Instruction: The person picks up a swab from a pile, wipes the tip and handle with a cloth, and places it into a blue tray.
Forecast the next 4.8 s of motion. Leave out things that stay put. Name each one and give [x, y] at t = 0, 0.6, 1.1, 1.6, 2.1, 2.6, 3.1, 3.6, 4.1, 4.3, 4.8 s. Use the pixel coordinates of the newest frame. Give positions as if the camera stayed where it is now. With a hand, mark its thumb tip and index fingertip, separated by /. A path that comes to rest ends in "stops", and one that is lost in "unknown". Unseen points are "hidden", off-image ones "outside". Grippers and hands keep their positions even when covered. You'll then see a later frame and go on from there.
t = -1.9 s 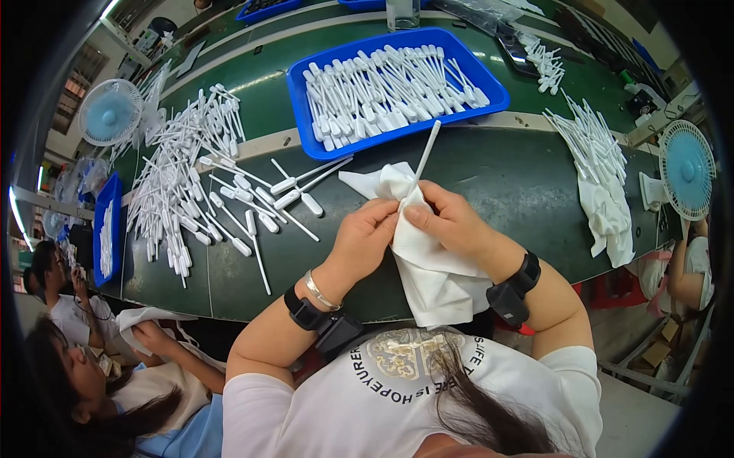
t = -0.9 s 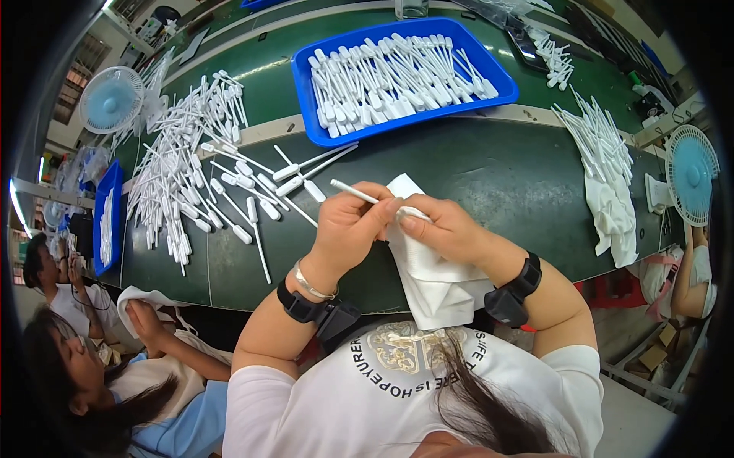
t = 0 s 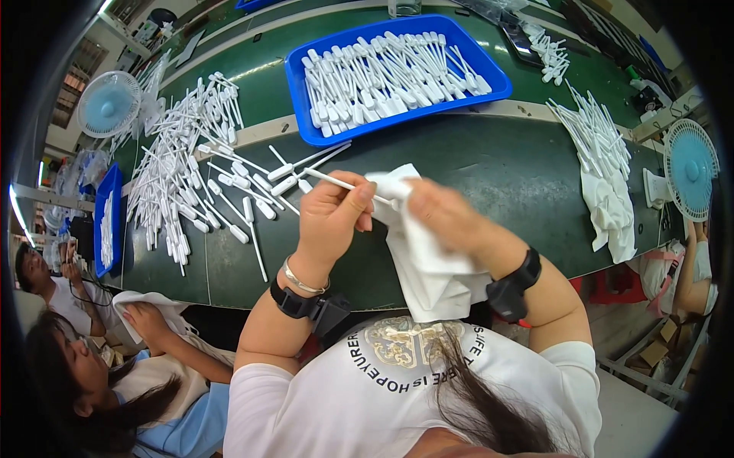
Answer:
white wiping cloth: [429, 258] [450, 230] [436, 244] [434, 242] [432, 243] [430, 243] [433, 238] [434, 237] [441, 234] [436, 247] [444, 238]
white swab: [356, 189] [415, 159] [450, 72] [450, 65] hidden hidden hidden hidden hidden hidden hidden
white swab: [304, 160] [304, 160] [304, 160] [304, 160] [304, 160] [304, 160] [297, 186] [389, 160] [405, 152] [421, 159] [431, 164]
left hand: [370, 189]/[372, 192] [354, 150]/[360, 148] [451, 79]/[449, 77] [441, 45]/[445, 43] [364, 69]/[365, 69] [289, 174]/[287, 165] [290, 202]/[297, 190] [393, 181]/[400, 189] [398, 189]/[406, 197] [411, 202]/[416, 207] [416, 212]/[421, 215]
right hand: [400, 204]/[394, 202] [473, 134]/[451, 151] [429, 159]/[421, 181] [426, 159]/[419, 183] [426, 162]/[420, 181] [432, 164]/[423, 179] [436, 158]/[422, 172] [444, 150]/[429, 162] [451, 149]/[433, 160] [423, 173]/[411, 177] [439, 162]/[431, 157]

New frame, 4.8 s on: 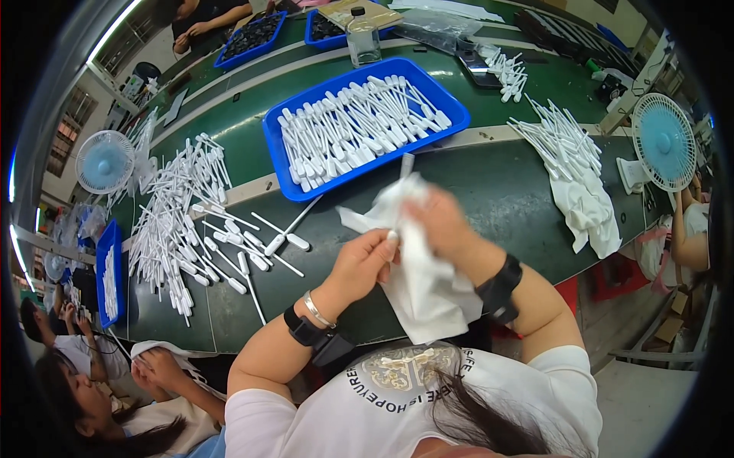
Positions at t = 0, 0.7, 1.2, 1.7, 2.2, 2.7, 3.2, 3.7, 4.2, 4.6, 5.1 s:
white wiping cloth: [422, 269] [425, 268] [415, 285] [416, 286] [418, 286] [417, 294] [413, 288] [424, 280] [415, 282] [412, 274] [410, 279]
white swab: [400, 204] [399, 205] [383, 214] [387, 212] [368, 215] [387, 224] [358, 212] [392, 242] [383, 233] [335, 196] [348, 119]
left hand: [393, 249]/[398, 251] [383, 233]/[397, 251] [371, 215]/[376, 209] [372, 212]/[378, 224] [347, 206]/[355, 219] [373, 216]/[373, 231] [333, 205]/[342, 215] [397, 261]/[385, 259] [384, 258]/[383, 248] [306, 192]/[317, 190] [355, 109]/[358, 98]
right hand: [407, 201]/[400, 197] [430, 178]/[414, 182] [399, 238]/[393, 234] [398, 243]/[394, 242] [402, 247]/[406, 245] [386, 247]/[386, 241] [398, 234]/[391, 233] [420, 189]/[405, 205] [404, 203]/[391, 220] [399, 196]/[393, 211] [387, 214]/[387, 222]

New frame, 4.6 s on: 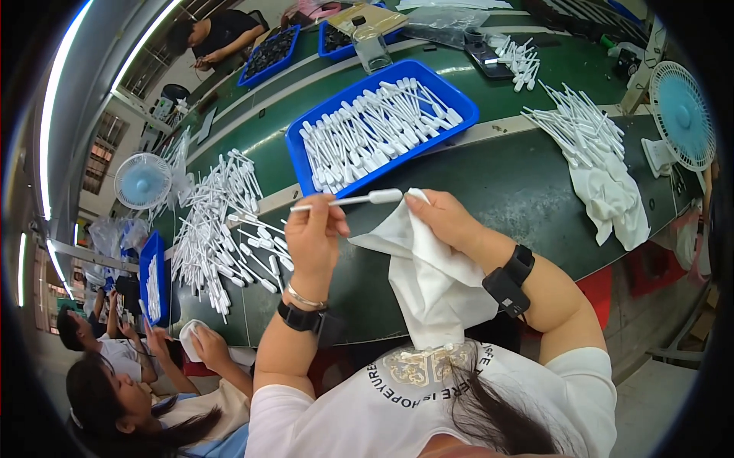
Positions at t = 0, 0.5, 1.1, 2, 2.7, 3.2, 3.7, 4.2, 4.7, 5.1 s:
white wiping cloth: [427, 271] [425, 276] [429, 274] [433, 267] [420, 281] [423, 281] [437, 252] [422, 279] stops
white swab: [346, 202] [362, 126] hidden hidden hidden hidden hidden hidden hidden hidden
white swab: [318, 230] [318, 230] [318, 230] [375, 211] [410, 213] [417, 208] [411, 218] [391, 198] [350, 231] [350, 228]
left hand: [319, 200]/[330, 197] [366, 117]/[368, 106] [294, 244]/[293, 236] [381, 247]/[376, 249] [408, 247]/[404, 247] [393, 237]/[406, 248] [393, 235]/[406, 245] [372, 222]/[379, 221] [333, 224]/[346, 224] [326, 225]/[340, 224]
right hand: [410, 197]/[406, 212] [399, 215]/[403, 222] [405, 215]/[405, 220] [423, 187]/[412, 193] [399, 230]/[395, 222] [403, 225]/[395, 221] [452, 163]/[437, 162] [399, 236]/[396, 236] [392, 254]/[400, 245] [402, 226]/[407, 229]

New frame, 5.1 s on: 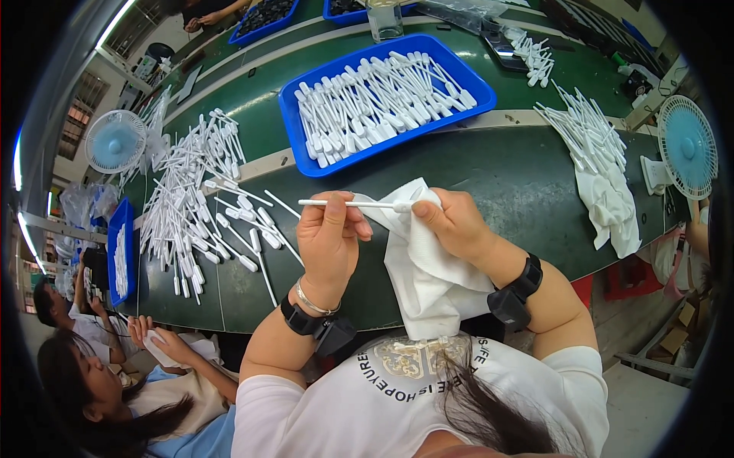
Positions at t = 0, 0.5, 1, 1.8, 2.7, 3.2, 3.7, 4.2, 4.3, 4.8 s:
white swab: [356, 204] [362, 204] [385, 223] [424, 76] hidden hidden hidden hidden hidden hidden
white swab: hidden hidden hidden hidden [239, 214] [232, 223] [419, 184] [418, 196] [404, 189] [410, 181]
left hand: [327, 198]/[343, 198] [353, 198]/[361, 204] [392, 223]/[384, 219] [423, 69]/[428, 69] [232, 217]/[237, 207] [230, 226]/[233, 216] [404, 222]/[401, 210] [402, 233]/[403, 237] [392, 224]/[395, 229] [399, 223]/[395, 220]
right hand: [414, 207]/[413, 211] [392, 221]/[392, 208] [410, 192]/[398, 204] [401, 204]/[400, 216] [410, 200]/[401, 207] [410, 200]/[402, 206] [423, 187]/[416, 184] [423, 201]/[412, 193] [429, 187]/[416, 179] [408, 212]/[397, 204]

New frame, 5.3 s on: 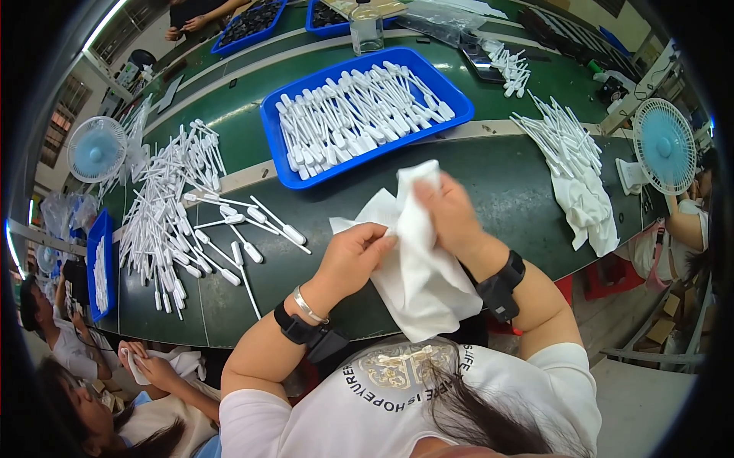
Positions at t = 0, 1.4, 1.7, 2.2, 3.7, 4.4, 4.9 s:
white wiping cloth: [415, 258] [411, 274] [415, 276] [414, 280] [412, 276] stops
white swab: [401, 214] [363, 222] [329, 214] [349, 217] [403, 86] hidden hidden
white swab: [221, 222] [221, 222] [221, 222] [221, 222] hidden hidden [246, 233]
left hand: [391, 241]/[388, 240] [373, 226]/[377, 224] [329, 209]/[341, 213] [358, 215]/[363, 221] [403, 74]/[406, 72] [248, 220]/[251, 214] [251, 229]/[259, 220]
right hand: [412, 193]/[405, 190] [378, 243]/[382, 236] [384, 249]/[386, 250] [374, 242]/[376, 240] [375, 225]/[378, 236] [387, 219]/[384, 228] [388, 219]/[382, 226]

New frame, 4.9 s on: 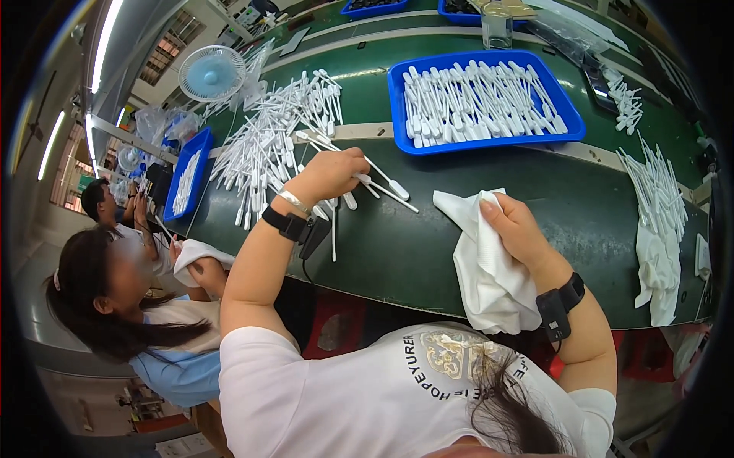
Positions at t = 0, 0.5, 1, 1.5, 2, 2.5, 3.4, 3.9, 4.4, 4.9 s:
white wiping cloth: [491, 266] [494, 265] [498, 258] [492, 265] [491, 265] [504, 246] [487, 269] [489, 253] [484, 271] [488, 275]
white swab: [350, 177] [473, 171] [485, 171] [501, 183] [513, 188] [494, 182] [459, 191] [428, 171] [438, 174] [496, 224]
left hand: [354, 178]/[364, 172] [452, 213]/[457, 211] [470, 210]/[465, 216] [476, 230]/[472, 229] [475, 223]/[480, 234] [465, 204]/[475, 226] [458, 199]/[467, 206] [429, 166]/[435, 173] [428, 182]/[435, 182] [472, 232]/[479, 226]
right hand: [483, 206]/[476, 212] [491, 195]/[483, 204] [500, 205]/[487, 189] [485, 206]/[483, 201] [493, 201]/[489, 197] [532, 172]/[518, 168] [461, 240]/[459, 231] [501, 201]/[488, 199] [474, 215]/[464, 217] [487, 195]/[474, 210]

